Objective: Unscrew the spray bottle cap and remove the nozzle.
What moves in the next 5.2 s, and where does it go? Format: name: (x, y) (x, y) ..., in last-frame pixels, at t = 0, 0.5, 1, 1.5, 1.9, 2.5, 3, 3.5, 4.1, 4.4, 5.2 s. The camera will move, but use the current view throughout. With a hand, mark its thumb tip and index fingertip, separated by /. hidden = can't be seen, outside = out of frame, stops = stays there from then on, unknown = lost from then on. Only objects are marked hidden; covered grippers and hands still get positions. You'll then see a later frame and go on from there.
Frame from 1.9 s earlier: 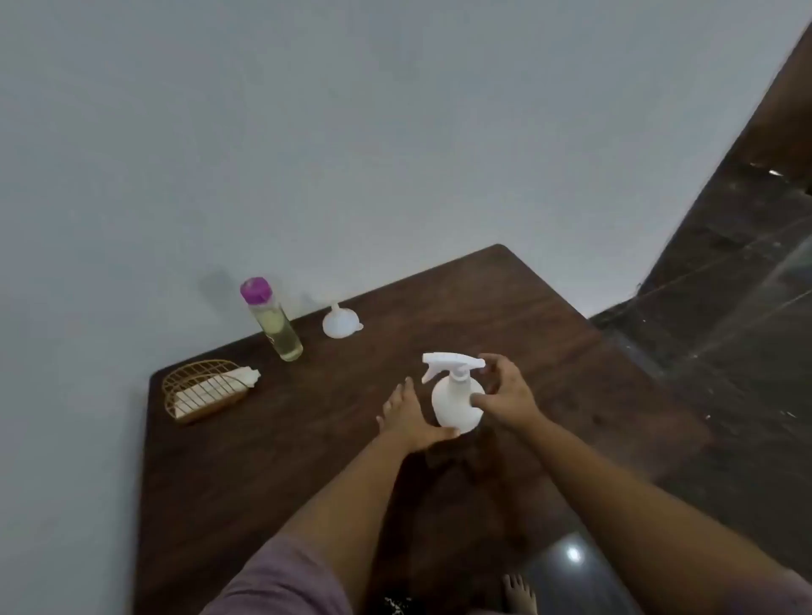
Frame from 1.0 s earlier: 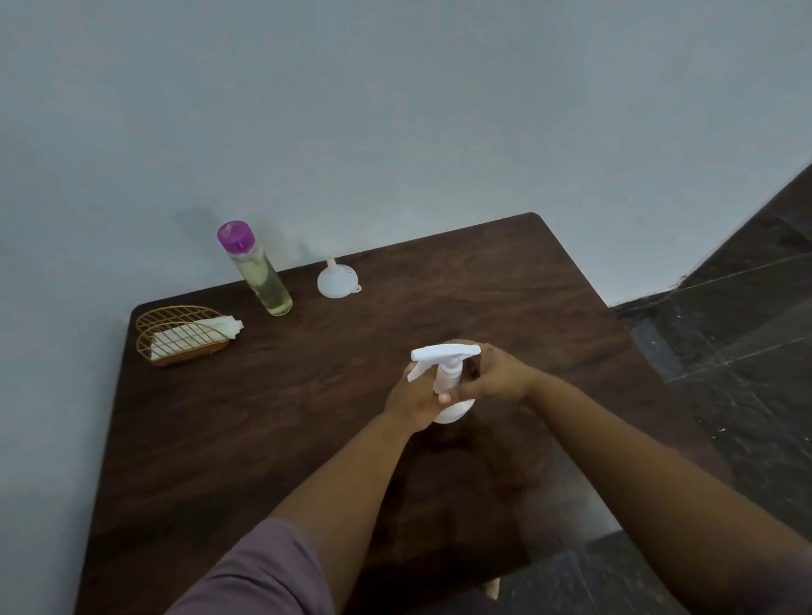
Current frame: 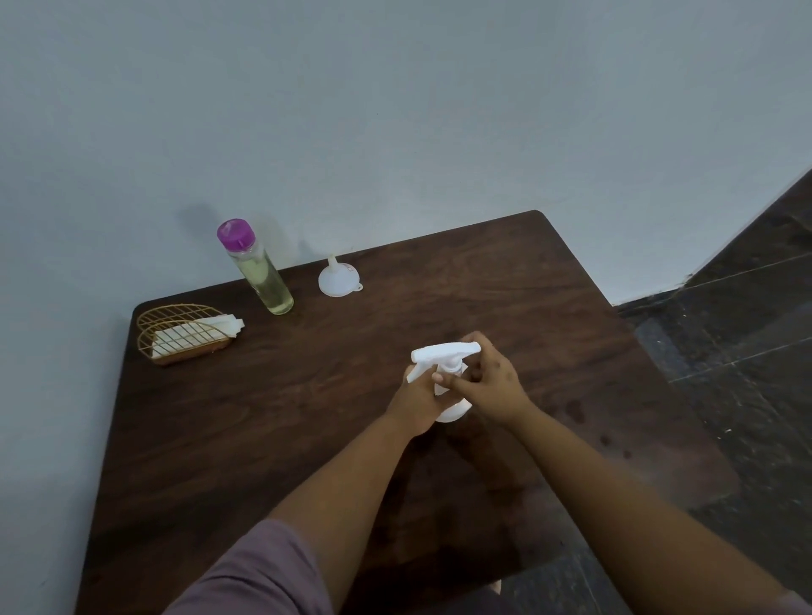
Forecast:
white spray nozzle with tube: (448, 354) (446, 356) (448, 352) (445, 348) (443, 344) (440, 343) (443, 327) (507, 253) (596, 218) (614, 229) (624, 263)
left hand: (470, 385)/(462, 367) (470, 385)/(451, 359) (467, 382)/(449, 359) (467, 382)/(451, 363) (463, 380)/(443, 361) (467, 379)/(448, 358) (467, 383)/(431, 346) (471, 379)/(437, 351) (476, 378)/(439, 357) (470, 371)/(444, 357) (452, 343)/(441, 337)
right hand: (436, 377)/(453, 354) (441, 370)/(443, 354) (446, 379)/(450, 346) (449, 373)/(455, 342) (442, 375)/(442, 344) (431, 364)/(442, 342) (444, 335)/(432, 321) (496, 276)/(497, 244) (549, 252)/(561, 236) (556, 258)/(576, 246) (560, 276)/(570, 265)

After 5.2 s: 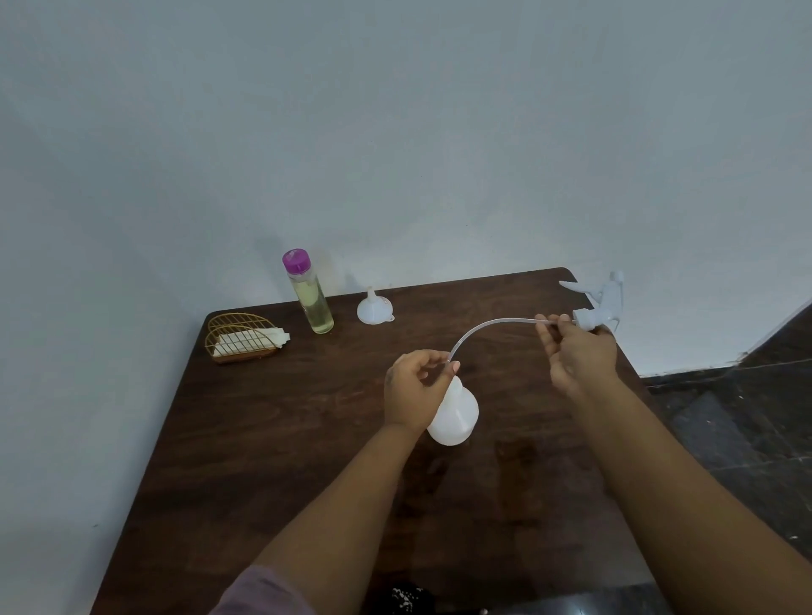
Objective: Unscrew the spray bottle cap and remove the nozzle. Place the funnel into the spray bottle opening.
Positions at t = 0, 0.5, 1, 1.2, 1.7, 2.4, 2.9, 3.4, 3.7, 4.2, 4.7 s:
white spray nozzle with tube: (605, 306) (620, 326) (625, 339) (636, 324) (653, 299) (555, 402) (562, 461) (551, 463) stops
left hand: (456, 364)/(449, 358) (434, 399)/(439, 371) (460, 401)/(446, 368) (471, 402)/(441, 359) (518, 325)/(533, 351) (548, 396)/(540, 382) (542, 447)/(506, 408) (538, 395)/(532, 371) (449, 400)/(434, 365) (395, 412)/(378, 382) (357, 340)/(346, 327)
right hand: (557, 316)/(570, 309) (569, 330)/(587, 325) (574, 333)/(589, 334) (580, 322)/(590, 320) (614, 308)/(632, 299) (576, 406)/(558, 377) (571, 453)/(565, 430) (539, 419)/(543, 391) (469, 434)/(481, 375) (446, 418)/(444, 371) (415, 324)/(406, 323)

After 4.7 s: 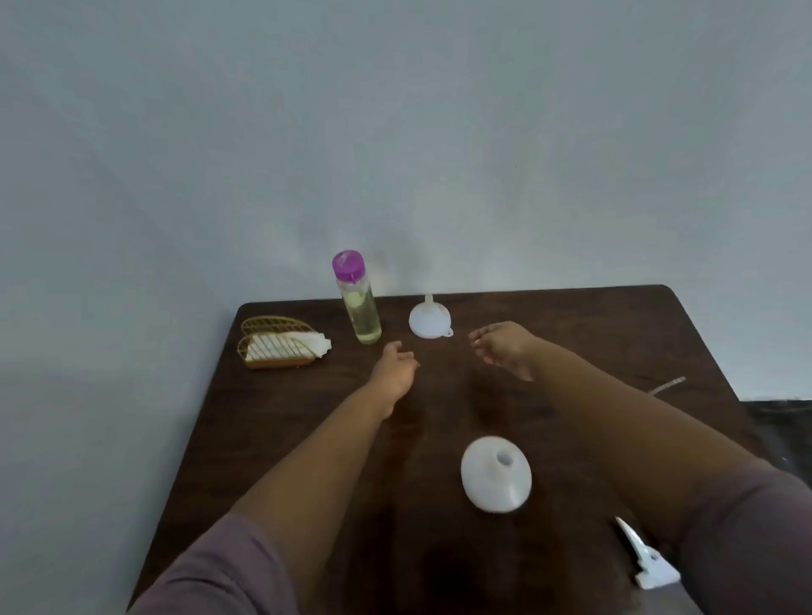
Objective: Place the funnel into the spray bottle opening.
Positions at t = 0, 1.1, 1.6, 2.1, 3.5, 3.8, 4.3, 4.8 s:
white spray nozzle with tube: (653, 567) (653, 567) (653, 567) (653, 567) (653, 567) (653, 567) (667, 582) (719, 611)
white plastic funnel: (430, 320) (440, 309) (511, 347) (548, 418) (512, 450) stops
left hand: (413, 362)/(399, 342) (426, 286)/(424, 290) (484, 371)/(483, 354) (521, 481)/(489, 431) (517, 484)/(497, 437) (490, 494)/(469, 453) (494, 520)/(461, 474) (473, 503)/(440, 452)
right hand: (483, 349)/(471, 346) (440, 302)/(452, 286) (514, 356)/(513, 334) (557, 454)/(556, 420) (518, 522)/(529, 451) (583, 510)/(629, 458) (617, 586)/(675, 523) (582, 523)/(618, 469)

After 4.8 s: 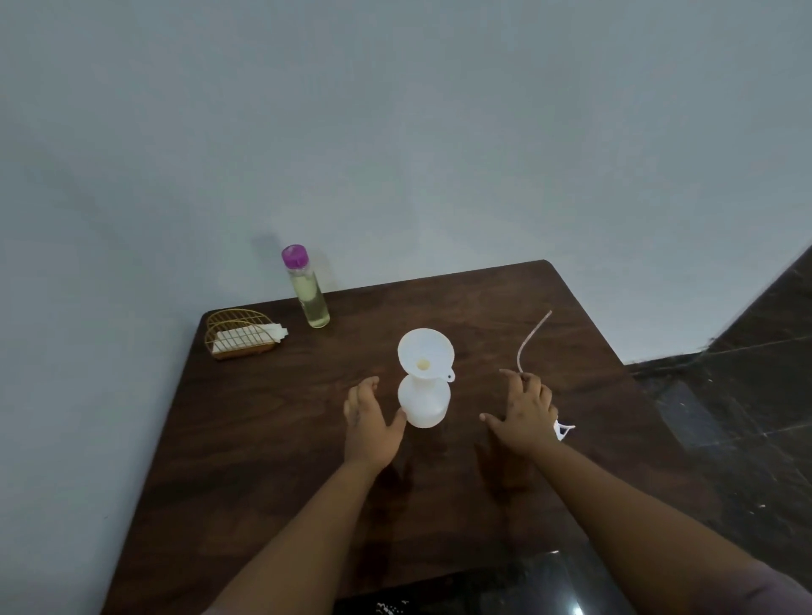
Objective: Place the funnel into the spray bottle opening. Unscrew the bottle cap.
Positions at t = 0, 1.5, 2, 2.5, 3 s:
white spray nozzle with tube: (560, 430) hidden hidden hidden (511, 437)
clear bottle of yellow liquid: (308, 293) (312, 304) (304, 435) (314, 455) (313, 456)
purple bottle cap: (294, 256) (289, 268) (279, 388) (271, 403) (263, 418)
left hand: (402, 409)/(375, 378) (297, 315)/(253, 286) (316, 415)/(297, 382) (310, 437)/(300, 412) (306, 446)/(303, 417)
right hand: (483, 413)/(504, 371) (282, 272)/(287, 258) (275, 413)/(262, 385) (248, 416)/(275, 407) (240, 431)/(252, 399)

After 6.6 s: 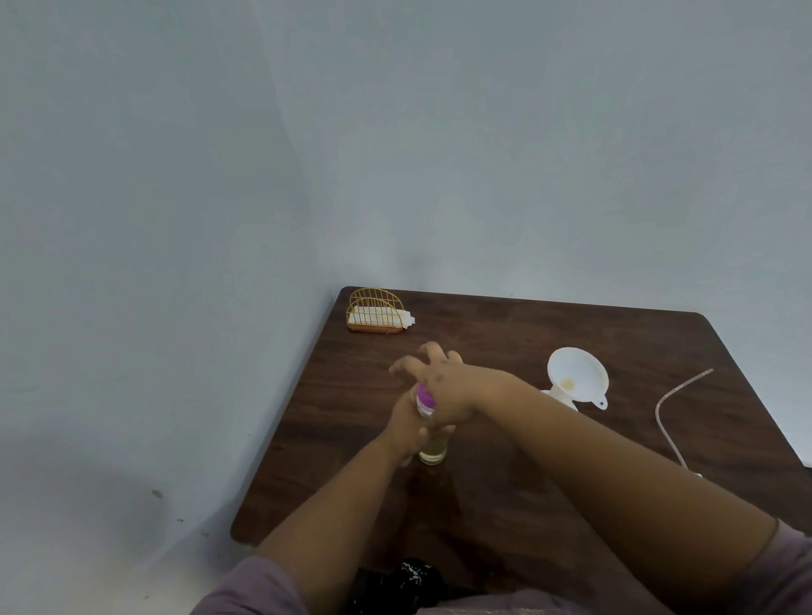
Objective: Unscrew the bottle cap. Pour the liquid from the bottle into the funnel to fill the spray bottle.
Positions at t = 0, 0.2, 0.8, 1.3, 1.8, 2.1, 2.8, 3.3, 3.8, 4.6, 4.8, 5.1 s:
clear bottle of yellow liquid: hidden hidden hidden (459, 434) (505, 464) (518, 476) (595, 514) (668, 485) (692, 439) (655, 358) (653, 355) (649, 349)
purple bottle cap: (426, 397) (423, 385) (429, 391) (510, 404) (648, 504) (637, 515) (646, 523) stops
right hand: (427, 426)/(393, 370) (403, 396)/(423, 374) (414, 398)/(423, 369) (487, 425)/(507, 387) (633, 522)/(646, 487) (624, 529)/(645, 500) (600, 555)/(597, 474) (643, 474)/(659, 422) (661, 430)/(669, 390) (611, 368)/(617, 335) (608, 370)/(612, 336) (605, 364)/(604, 333)

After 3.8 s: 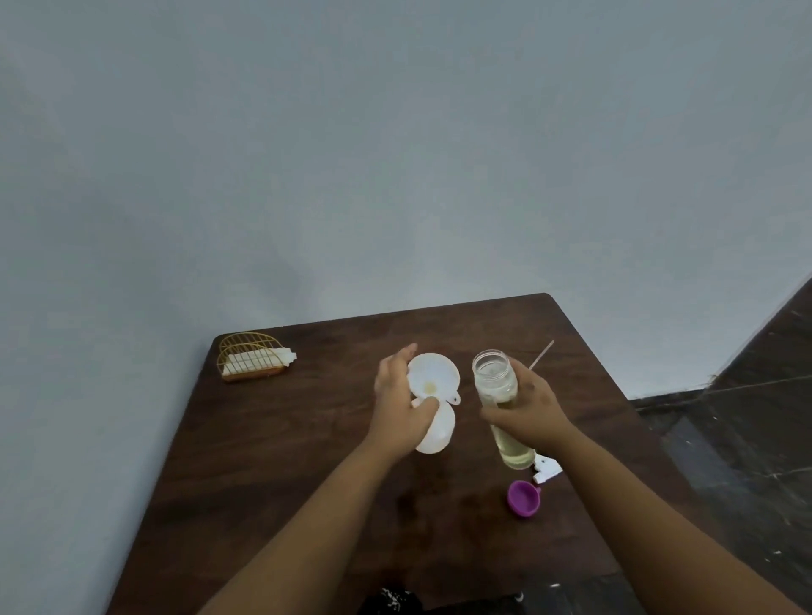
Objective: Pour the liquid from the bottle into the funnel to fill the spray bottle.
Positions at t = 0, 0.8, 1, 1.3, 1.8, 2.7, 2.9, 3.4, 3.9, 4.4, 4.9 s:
clear bottle of yellow liquid: (505, 412) (484, 346) (483, 344) (479, 340) (479, 336) (473, 332) stops
right hand: (484, 410)/(482, 374) (453, 363)/(453, 332) (452, 365)/(450, 334) (449, 360)/(443, 333) (449, 356)/(442, 334) (446, 352)/(434, 329) stops

